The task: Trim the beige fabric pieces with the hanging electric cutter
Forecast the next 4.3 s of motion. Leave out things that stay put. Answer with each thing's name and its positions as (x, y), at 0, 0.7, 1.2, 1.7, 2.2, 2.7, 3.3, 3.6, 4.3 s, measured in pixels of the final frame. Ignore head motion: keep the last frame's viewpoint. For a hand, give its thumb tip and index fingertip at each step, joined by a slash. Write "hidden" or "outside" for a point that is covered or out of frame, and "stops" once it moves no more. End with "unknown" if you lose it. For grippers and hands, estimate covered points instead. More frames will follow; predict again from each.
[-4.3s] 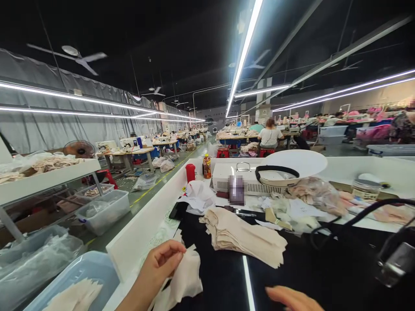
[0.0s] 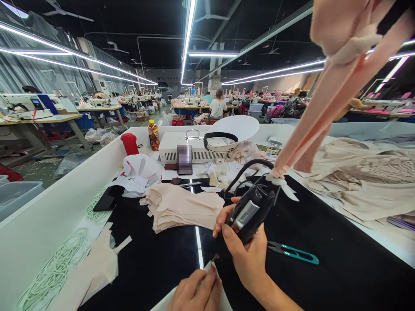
beige fabric piece: hidden hidden (182, 291) (180, 301) (180, 297) stops
black electric cutter: (250, 215) (246, 218) (275, 224) (327, 262) (328, 267) (313, 262) (313, 262) (312, 260) (324, 270)
right hand: (221, 221)/(232, 204) (220, 221)/(230, 207) (246, 230)/(254, 213) (292, 264)/(296, 237) (298, 276)/(301, 245) (283, 268)/(286, 238) (284, 268)/(286, 240) (282, 266)/(287, 238) (289, 274)/(291, 244)

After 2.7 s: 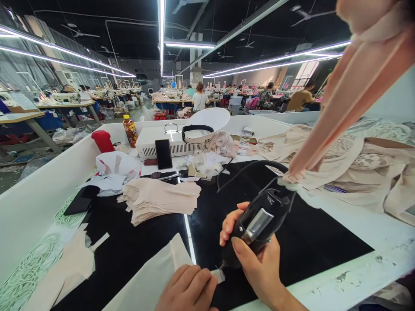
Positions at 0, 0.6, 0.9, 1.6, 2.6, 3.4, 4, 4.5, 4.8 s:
beige fabric piece: (159, 278) (157, 278) (157, 277) (158, 278) (155, 277) (150, 281) stops
black electric cutter: (258, 225) (258, 224) (257, 223) (265, 228) (268, 226) (268, 227) (268, 223) (246, 218) (242, 218)
left hand: outside/(216, 278) outside/(212, 277) outside/(211, 275) outside/(211, 277) (210, 299)/(208, 274) (204, 279)/(207, 266) (198, 274)/(207, 270) stops
right hand: (233, 232)/(238, 210) (233, 231)/(238, 210) (233, 231)/(239, 209) (237, 235)/(242, 213) (239, 233)/(246, 213) (240, 233)/(246, 214) (241, 228)/(246, 210) (221, 226)/(228, 207) (221, 223)/(226, 207)

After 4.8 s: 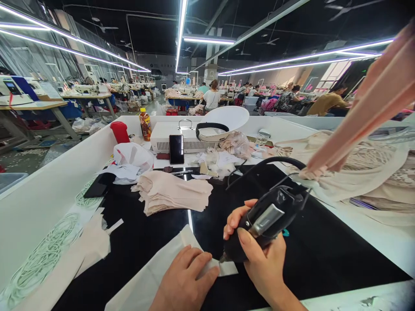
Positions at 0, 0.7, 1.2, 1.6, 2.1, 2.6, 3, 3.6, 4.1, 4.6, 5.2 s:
beige fabric piece: (160, 272) (160, 271) (161, 271) (160, 270) (162, 269) (194, 261) (199, 273) (193, 269) (191, 275) (190, 277) (190, 273)
black electric cutter: (266, 221) (288, 230) (292, 236) (296, 237) (290, 229) (277, 204) (269, 203) (252, 213) (241, 214) (231, 220) (243, 211)
left hand: (209, 270)/(218, 269) (209, 273)/(217, 270) (209, 271)/(217, 268) (210, 275)/(217, 269) (208, 276)/(216, 264) (184, 274)/(193, 269) (202, 265)/(208, 256) (195, 280)/(202, 253) (199, 294)/(210, 246) (194, 293)/(212, 241) (195, 293)/(204, 254)
right hand: (241, 224)/(247, 208) (256, 233)/(262, 213) (258, 239)/(263, 217) (263, 238)/(269, 216) (258, 231)/(265, 215) (247, 212)/(261, 200) (237, 210)/(253, 199) (223, 219)/(238, 209) (209, 221)/(225, 204) (200, 228)/(218, 214) (215, 214)/(229, 202)

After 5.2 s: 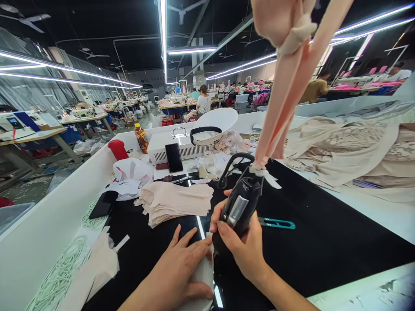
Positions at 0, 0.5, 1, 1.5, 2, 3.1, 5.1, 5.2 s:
beige fabric piece: (202, 282) (201, 280) (201, 280) (199, 281) (197, 282) (194, 286) (194, 265) (194, 268)
black electric cutter: (239, 210) (237, 209) (239, 209) (238, 218) (242, 226) (238, 230) (252, 225) (252, 225)
left hand: (209, 303)/(214, 260) (206, 301)/(213, 261) (205, 304)/(215, 259) (205, 302)/(216, 261) (203, 303)/(218, 243) (203, 301)/(218, 245) (194, 289)/(196, 279) (196, 292)/(198, 284)
right hand: (213, 217)/(225, 203) (213, 219)/(225, 202) (212, 217)/(225, 203) (214, 226)/(226, 207) (215, 235)/(226, 214) (210, 237)/(225, 216) (231, 231)/(235, 207) (230, 229)/(235, 205)

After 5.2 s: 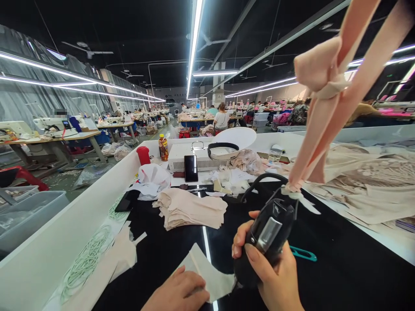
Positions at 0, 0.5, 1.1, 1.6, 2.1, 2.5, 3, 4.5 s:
beige fabric piece: (202, 278) (211, 290) (213, 282) (210, 278) (209, 280) (209, 282) (210, 285) (212, 287)
black electric cutter: (267, 238) (262, 236) (263, 228) (228, 204) (226, 205) (229, 207) (231, 210) (244, 224)
left hand: (203, 303)/(206, 296) (201, 272)/(210, 268) (204, 269)/(209, 267) (199, 266)/(210, 266) (197, 266)/(208, 267) (198, 269)/(209, 267) (198, 273)/(210, 267) (211, 288)/(215, 279)
right hand: (246, 237)/(251, 218) (242, 235)/(247, 218) (241, 228)/(246, 213) (211, 207)/(220, 196) (209, 208)/(216, 197) (212, 209)/(219, 200) (214, 212)/(221, 203) (222, 226)/(231, 212)

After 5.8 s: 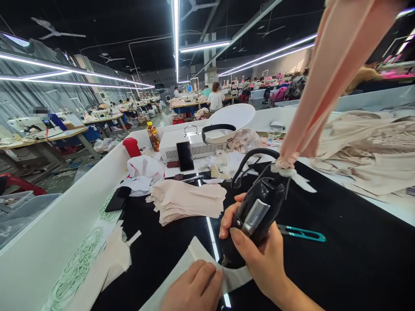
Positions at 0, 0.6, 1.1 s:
black electric cutter: (254, 218) (286, 230) (290, 235)
left hand: (215, 280)/(221, 273) (222, 281)/(226, 275) (226, 295)/(231, 277)
right hand: (230, 221)/(237, 204) (251, 237)/(259, 211) (254, 241)/(261, 218)

